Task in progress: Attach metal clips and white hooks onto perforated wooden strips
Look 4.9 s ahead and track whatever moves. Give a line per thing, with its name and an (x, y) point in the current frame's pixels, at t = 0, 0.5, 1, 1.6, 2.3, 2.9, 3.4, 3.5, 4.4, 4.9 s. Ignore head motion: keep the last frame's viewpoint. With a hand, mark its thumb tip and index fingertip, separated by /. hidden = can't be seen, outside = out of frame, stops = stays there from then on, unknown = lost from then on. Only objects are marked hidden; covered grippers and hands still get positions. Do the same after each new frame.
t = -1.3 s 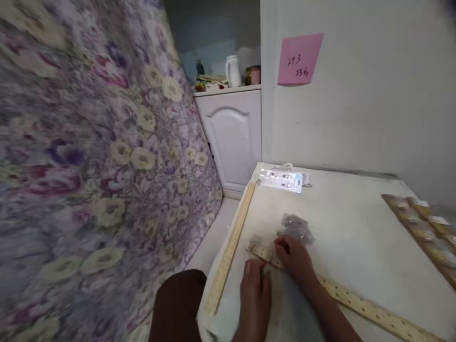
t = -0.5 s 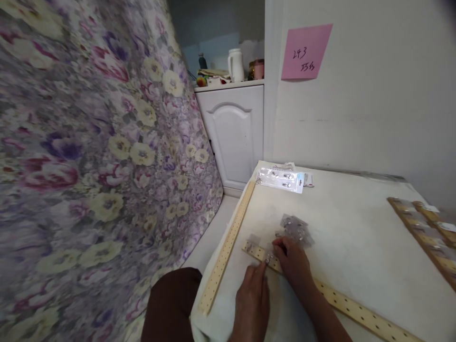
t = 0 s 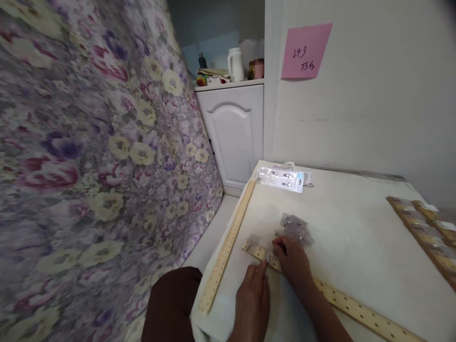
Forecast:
clear adhesive pad with metal hook: hidden hidden hidden hidden hidden hidden (294, 247) (311, 250) (320, 267) (311, 263)
left hand: (266, 279)/(269, 262) (266, 278)/(269, 263) (266, 279)/(270, 263) (266, 278)/(270, 262) (266, 278)/(270, 262) (264, 276)/(269, 262) (263, 277)/(266, 263) (263, 275)/(265, 263) (309, 272)/(316, 276) (302, 273)/(309, 279)
right hand: (278, 246)/(274, 246) (279, 247)/(274, 246) (280, 247)/(275, 247) (280, 247)/(275, 247) (272, 251)/(275, 247) (273, 251)/(276, 245) (293, 250)/(290, 252) (318, 247)/(313, 247) (338, 255)/(334, 261) (325, 251)/(312, 256)

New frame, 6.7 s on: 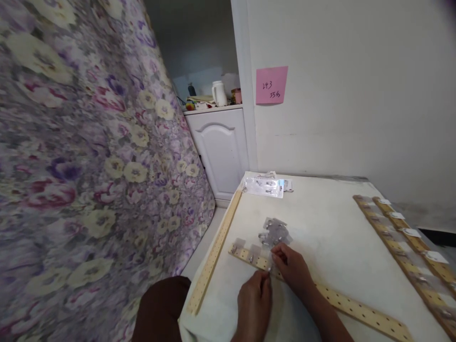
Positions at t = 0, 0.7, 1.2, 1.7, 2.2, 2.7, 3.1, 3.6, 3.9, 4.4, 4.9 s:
left hand: (267, 280)/(273, 282) (264, 274)/(268, 280) (264, 274)/(267, 279) (264, 275)/(268, 278) (264, 275)/(267, 278) (264, 284)/(269, 275) (264, 288)/(268, 272) stops

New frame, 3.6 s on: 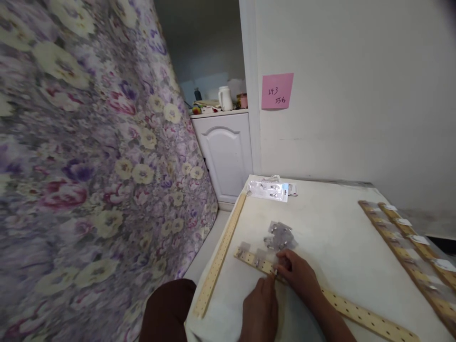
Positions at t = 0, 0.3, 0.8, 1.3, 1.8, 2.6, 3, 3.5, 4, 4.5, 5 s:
clear adhesive pad with metal hook: hidden hidden hidden hidden hidden (280, 239) (283, 238) (287, 240) (301, 239) (302, 250) (301, 257)
left hand: (271, 292)/(275, 276) (271, 293)/(274, 276) (272, 293)/(274, 274) (272, 293)/(274, 275) (267, 292)/(269, 274) (267, 288)/(270, 276) (267, 286)/(269, 275) (268, 285)/(269, 276) (271, 282)/(268, 273) (295, 268)/(291, 259) (294, 264)/(293, 273)
right hand: (279, 266)/(278, 259) (281, 261)/(280, 260) (279, 266)/(280, 259) (279, 268)/(280, 260) (287, 256)/(284, 256) (284, 243)/(281, 246) (290, 248)/(281, 237) (292, 242)/(288, 243) (307, 236)/(303, 237) (309, 255)/(309, 257) (312, 255)/(309, 250)

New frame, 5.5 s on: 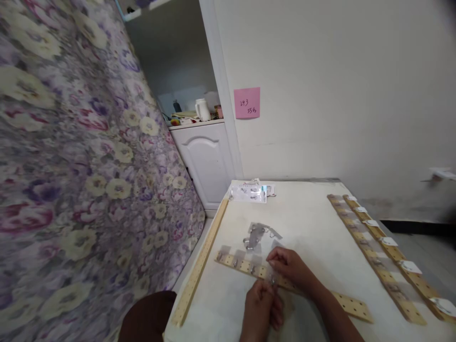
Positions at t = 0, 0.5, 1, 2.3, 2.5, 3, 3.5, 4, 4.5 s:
left hand: (275, 283)/(272, 294) (271, 279)/(270, 289) (272, 276)/(273, 289) (273, 276)/(276, 288) (273, 277)/(275, 288) (272, 279)/(274, 288) (272, 275)/(276, 289) (271, 278)/(274, 287) (272, 273)/(275, 288)
right hand: (272, 263)/(270, 263) (272, 263)/(269, 265) (273, 263)/(270, 264) (273, 265)/(270, 265) (273, 266)/(271, 264) (274, 267)/(270, 264) (273, 272)/(270, 264) stops

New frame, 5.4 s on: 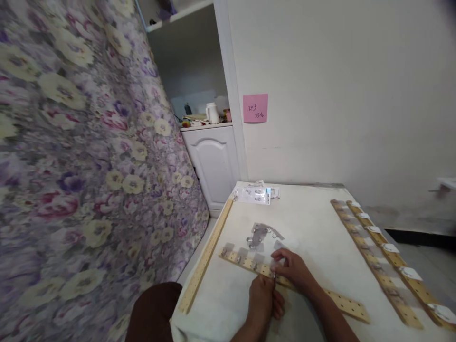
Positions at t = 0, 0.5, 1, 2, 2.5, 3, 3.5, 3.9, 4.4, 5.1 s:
clear adhesive pad with metal hook: hidden (281, 246) (280, 247) (286, 237) (289, 233) (292, 231) (287, 237) (290, 242) (288, 247) (307, 280)
right hand: (275, 268)/(273, 258) (290, 249)/(289, 252) (289, 252)/(289, 254) (294, 241)/(294, 247) (297, 237)/(296, 242) (299, 236)/(299, 241) (295, 238)/(295, 243) (302, 238)/(296, 240) (295, 244)/(294, 245) (308, 275)/(307, 278)

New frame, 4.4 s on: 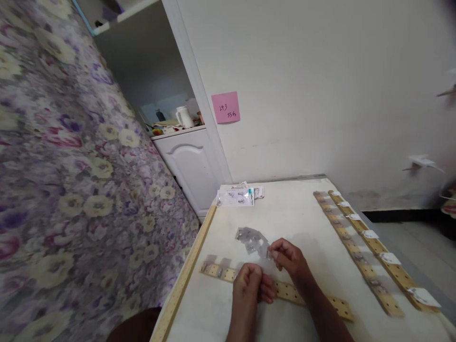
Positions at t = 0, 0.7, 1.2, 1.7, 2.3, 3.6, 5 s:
clear adhesive pad with metal hook: (266, 256) (285, 293) (285, 281) (278, 280) (285, 267) (280, 285) (279, 285)
left hand: (260, 265)/(264, 276) (271, 293)/(270, 303) (258, 282)/(261, 289) (272, 317)/(272, 313) (274, 322)/(274, 318) (279, 290)/(285, 304) (278, 298)/(286, 305)
right hand: (272, 252)/(272, 253) (286, 287)/(286, 290) (286, 275)/(290, 278) (284, 276)/(279, 269) (288, 263)/(289, 257) (285, 276)/(284, 275) (283, 277)/(283, 277)

